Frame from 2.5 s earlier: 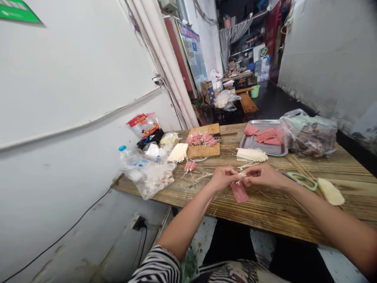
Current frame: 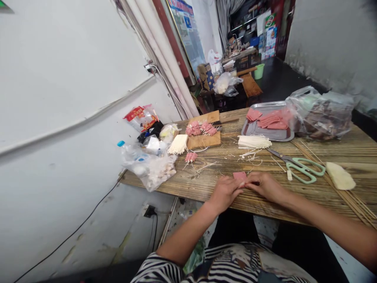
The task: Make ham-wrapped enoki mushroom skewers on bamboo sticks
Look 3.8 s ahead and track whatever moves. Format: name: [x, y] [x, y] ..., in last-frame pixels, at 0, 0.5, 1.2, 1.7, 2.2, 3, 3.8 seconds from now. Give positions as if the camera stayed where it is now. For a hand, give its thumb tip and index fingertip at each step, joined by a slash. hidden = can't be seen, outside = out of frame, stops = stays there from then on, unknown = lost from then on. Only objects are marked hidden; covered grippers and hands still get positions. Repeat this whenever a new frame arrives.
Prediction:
left hand: [245, 191]/[245, 184] [243, 184]/[244, 185] [243, 185]/[241, 182] [242, 187]/[243, 188] [243, 184]/[242, 187] [241, 187]/[238, 186] [242, 182]/[239, 185]

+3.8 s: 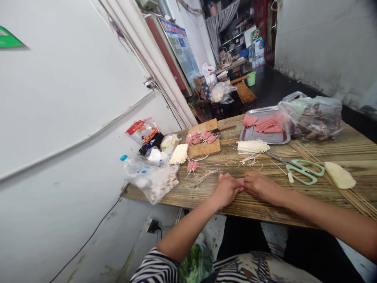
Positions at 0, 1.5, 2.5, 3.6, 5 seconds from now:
left hand: [245, 188]/[242, 191] [244, 186]/[243, 184] [243, 185]/[240, 187] [243, 180]/[243, 183] [240, 180]/[247, 178]
right hand: [241, 187]/[244, 190] [239, 187]/[243, 186] [241, 183]/[246, 187] [240, 180]/[241, 181] [375, 198]/outside

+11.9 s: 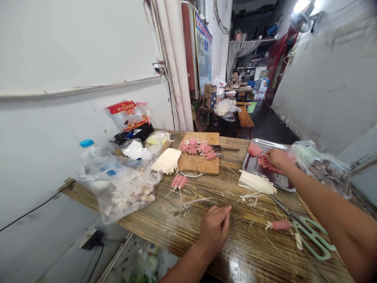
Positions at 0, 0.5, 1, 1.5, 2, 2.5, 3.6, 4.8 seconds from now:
pink ham slice: hidden [269, 149] [235, 238] stops
small enoki mushroom bunch: hidden hidden hidden hidden hidden hidden [263, 204] [238, 230]
left hand: [227, 215]/[235, 208] [226, 213]/[233, 206] [214, 206]/[218, 197] [216, 208]/[222, 199] [218, 209]/[224, 201] [220, 209]/[226, 202] [260, 208]/[260, 219] [237, 233]/[243, 230]
right hand: [265, 155]/[267, 160] [276, 144]/[270, 150] [247, 238]/[245, 240] [246, 180]/[249, 182] unknown

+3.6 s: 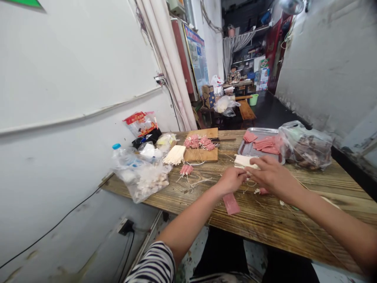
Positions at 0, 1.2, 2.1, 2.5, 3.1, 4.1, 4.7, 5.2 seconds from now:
small enoki mushroom bunch: [247, 171] [229, 191] [233, 203] [233, 205] [233, 204] hidden hidden hidden
left hand: [246, 176]/[246, 183] [228, 193]/[233, 192] [231, 206]/[234, 208] [232, 212]/[236, 212] [232, 211]/[236, 209] [229, 204]/[231, 205] [233, 210]/[232, 209] [235, 205]/[232, 208]
right hand: [252, 173]/[248, 169] [228, 189]/[231, 193] [235, 205]/[234, 210] [237, 212]/[238, 213] [235, 207]/[234, 211] [237, 212]/[231, 211] [231, 204]/[235, 211] [233, 203]/[234, 208]

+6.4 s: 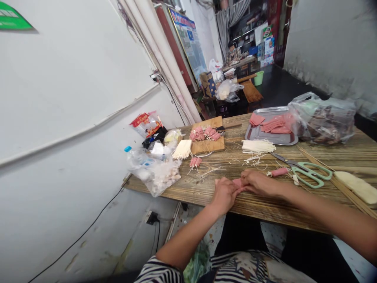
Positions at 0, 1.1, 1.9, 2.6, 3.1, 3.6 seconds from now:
left hand: [243, 189]/[240, 192] [244, 190]/[241, 191] [242, 186]/[243, 191] [242, 188]/[242, 190] [242, 188]/[244, 186] [242, 182]/[242, 186]

